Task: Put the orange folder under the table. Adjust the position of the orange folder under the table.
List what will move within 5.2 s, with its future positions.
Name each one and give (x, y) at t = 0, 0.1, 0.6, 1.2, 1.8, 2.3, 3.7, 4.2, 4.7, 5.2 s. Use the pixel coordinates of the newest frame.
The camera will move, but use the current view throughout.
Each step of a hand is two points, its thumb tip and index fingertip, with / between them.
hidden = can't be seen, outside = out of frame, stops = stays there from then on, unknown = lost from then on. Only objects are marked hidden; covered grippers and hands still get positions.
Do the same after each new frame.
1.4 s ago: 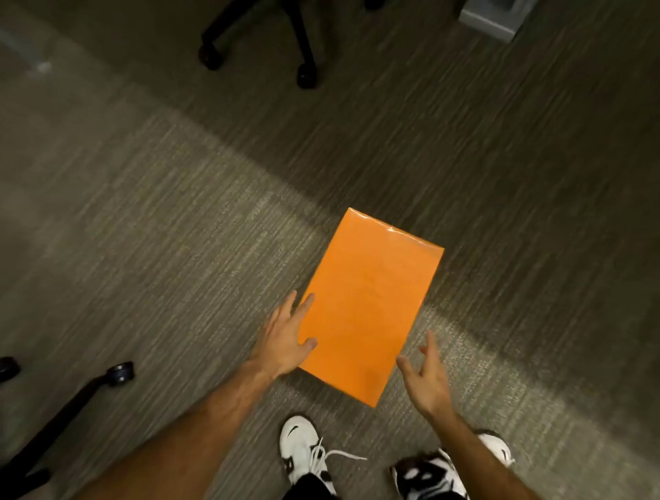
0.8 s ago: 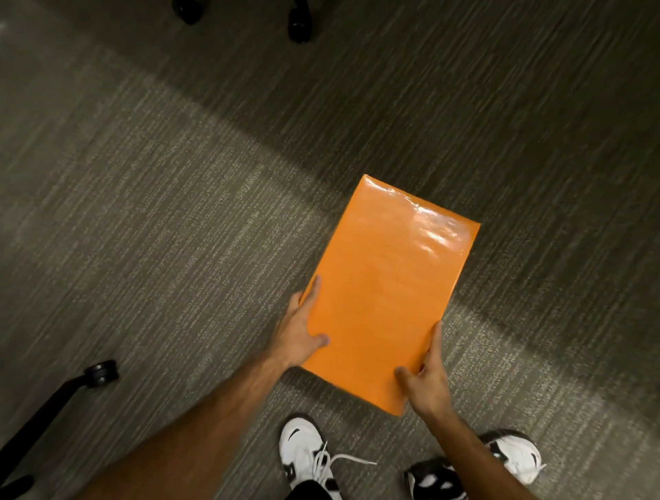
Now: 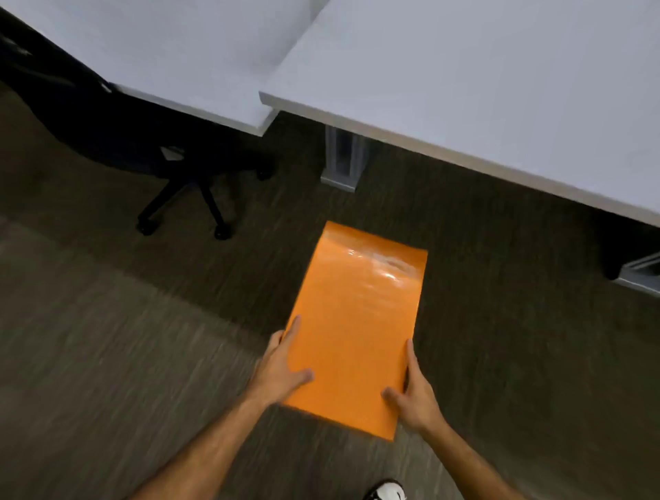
orange box-like folder: (358, 323) (367, 317) (385, 252) (387, 228) (383, 236) (384, 231) (391, 209) (389, 207) (376, 197) (376, 193)
left hand: (314, 377)/(296, 313) (322, 370)/(305, 304) (336, 284)/(333, 254) (357, 252)/(357, 225) (368, 275)/(371, 246) (369, 270)/(372, 243) (380, 227)/(366, 204) (372, 236)/(366, 204) (361, 221)/(352, 190) (361, 217)/(362, 200)
right hand: (382, 389)/(412, 338) (394, 382)/(426, 330) (399, 305)/(419, 280) (400, 265)/(410, 243) (373, 275)/(385, 257) (372, 273)/(385, 253) (387, 234)/(409, 225) unknown

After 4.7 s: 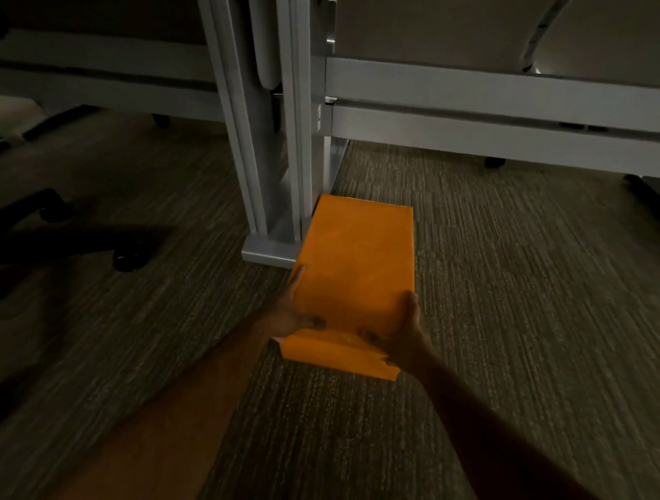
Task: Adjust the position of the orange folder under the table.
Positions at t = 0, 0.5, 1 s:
left hand: (334, 325)/(303, 261) (333, 315)/(328, 277) (334, 316)/(339, 283)

